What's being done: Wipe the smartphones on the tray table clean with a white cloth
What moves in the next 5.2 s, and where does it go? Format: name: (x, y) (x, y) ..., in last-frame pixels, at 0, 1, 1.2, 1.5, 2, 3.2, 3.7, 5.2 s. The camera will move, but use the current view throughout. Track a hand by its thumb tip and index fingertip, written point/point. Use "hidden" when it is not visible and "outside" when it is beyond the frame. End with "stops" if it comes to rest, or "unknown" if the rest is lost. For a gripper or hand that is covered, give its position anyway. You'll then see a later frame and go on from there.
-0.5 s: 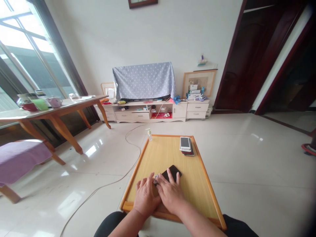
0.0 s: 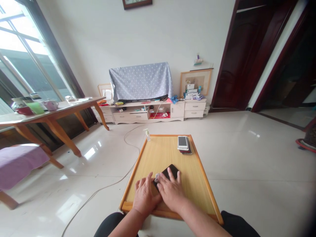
blue-purple smartphone: (166, 176) (165, 181) (163, 183) (161, 183) (160, 181) (156, 182) (156, 182) (159, 181)
small white cloth: (157, 177) (164, 183) (175, 175) (162, 183) (163, 181) (167, 170) (170, 174) (166, 173)
left hand: (156, 191)/(153, 174) (158, 197)/(157, 184) (158, 199)/(156, 184) (158, 199)/(155, 185) (157, 198)/(153, 186) (145, 189)/(150, 187) (146, 185)/(148, 185) (155, 194)/(151, 182)
right hand: (160, 182)/(157, 175) (167, 191)/(165, 181) (173, 183)/(173, 174) (164, 190)/(162, 181) (167, 184)/(164, 179) (170, 174)/(168, 170) (171, 173)/(171, 177) (163, 179)/(165, 173)

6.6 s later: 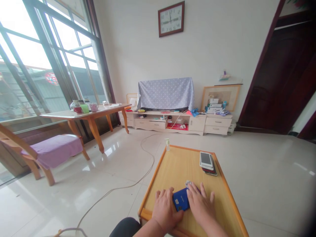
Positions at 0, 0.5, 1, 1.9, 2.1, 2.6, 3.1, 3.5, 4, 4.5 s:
blue-purple smartphone: (185, 198) (186, 199) (186, 200) (187, 200) (189, 200) (188, 198) (185, 198) (190, 193) stops
small white cloth: (188, 184) (194, 184) (190, 185) (197, 191) (184, 202) (195, 198) (184, 185) (199, 186) (194, 200) (185, 197)
left hand: (181, 212)/(175, 191) (183, 214)/(177, 195) (183, 214)/(178, 196) (184, 216)/(178, 200) (184, 214)/(179, 202) (184, 214)/(180, 200) (183, 212)/(181, 198) (178, 205)/(179, 204) (192, 215)/(184, 199) (185, 209)/(182, 193)
right hand: (187, 194)/(185, 185) (191, 192)/(191, 183) (187, 195)/(186, 186) (197, 204)/(194, 192) (188, 214)/(185, 201) (197, 210)/(194, 198) (189, 194)/(185, 184) (197, 194)/(198, 187) (197, 202)/(195, 204) (190, 204)/(185, 203)

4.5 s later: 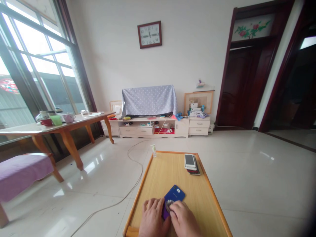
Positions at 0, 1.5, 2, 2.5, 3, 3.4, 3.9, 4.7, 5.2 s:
small white cloth: (169, 204) (163, 200) (172, 192) (177, 194) (181, 194) (179, 198) (180, 197) (163, 200) (180, 194)
left hand: (169, 217)/(166, 201) (164, 218)/(165, 202) (166, 220)/(166, 203) (166, 220)/(166, 203) (167, 219)/(167, 203) (167, 220)/(167, 203) (166, 220)/(166, 203) (162, 218)/(160, 195) (162, 214)/(163, 211)
right hand: (173, 210)/(169, 210) (168, 205)/(165, 197) (175, 196)/(174, 189) (178, 203)/(178, 193) (181, 204)/(181, 194) (182, 208)/(180, 198) (180, 207)/(178, 198) (164, 207)/(161, 197) (180, 204)/(180, 196)

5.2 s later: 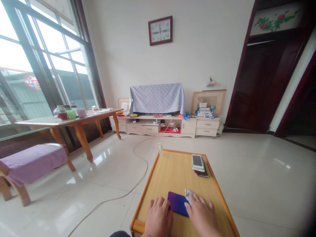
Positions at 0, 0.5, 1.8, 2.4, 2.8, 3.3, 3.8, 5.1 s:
small white cloth: (188, 194) (181, 208) hidden (186, 197) (178, 201) (183, 197) (188, 193) (180, 188)
left hand: (171, 212)/(171, 209) (176, 210)/(172, 200) (175, 216)/(174, 202) (174, 218)/(175, 205) (173, 216)/(173, 203) stops
right hand: (188, 204)/(188, 196) (187, 220)/(180, 210) (183, 210)/(180, 198) (189, 196)/(186, 201) (178, 213)/(175, 201) (181, 208)/(179, 197) (185, 203)/(183, 193) (180, 197)/(177, 189)

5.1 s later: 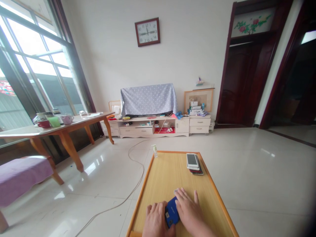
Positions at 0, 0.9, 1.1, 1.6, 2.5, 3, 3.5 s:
small white cloth: (176, 192) (189, 200) hidden hidden hidden hidden hidden
right hand: (177, 202)/(173, 193) (190, 200)/(188, 207) (183, 212)/(181, 216) (185, 211)/(182, 216) (191, 202)/(188, 205) (185, 204)/(182, 208) (190, 199)/(188, 203)

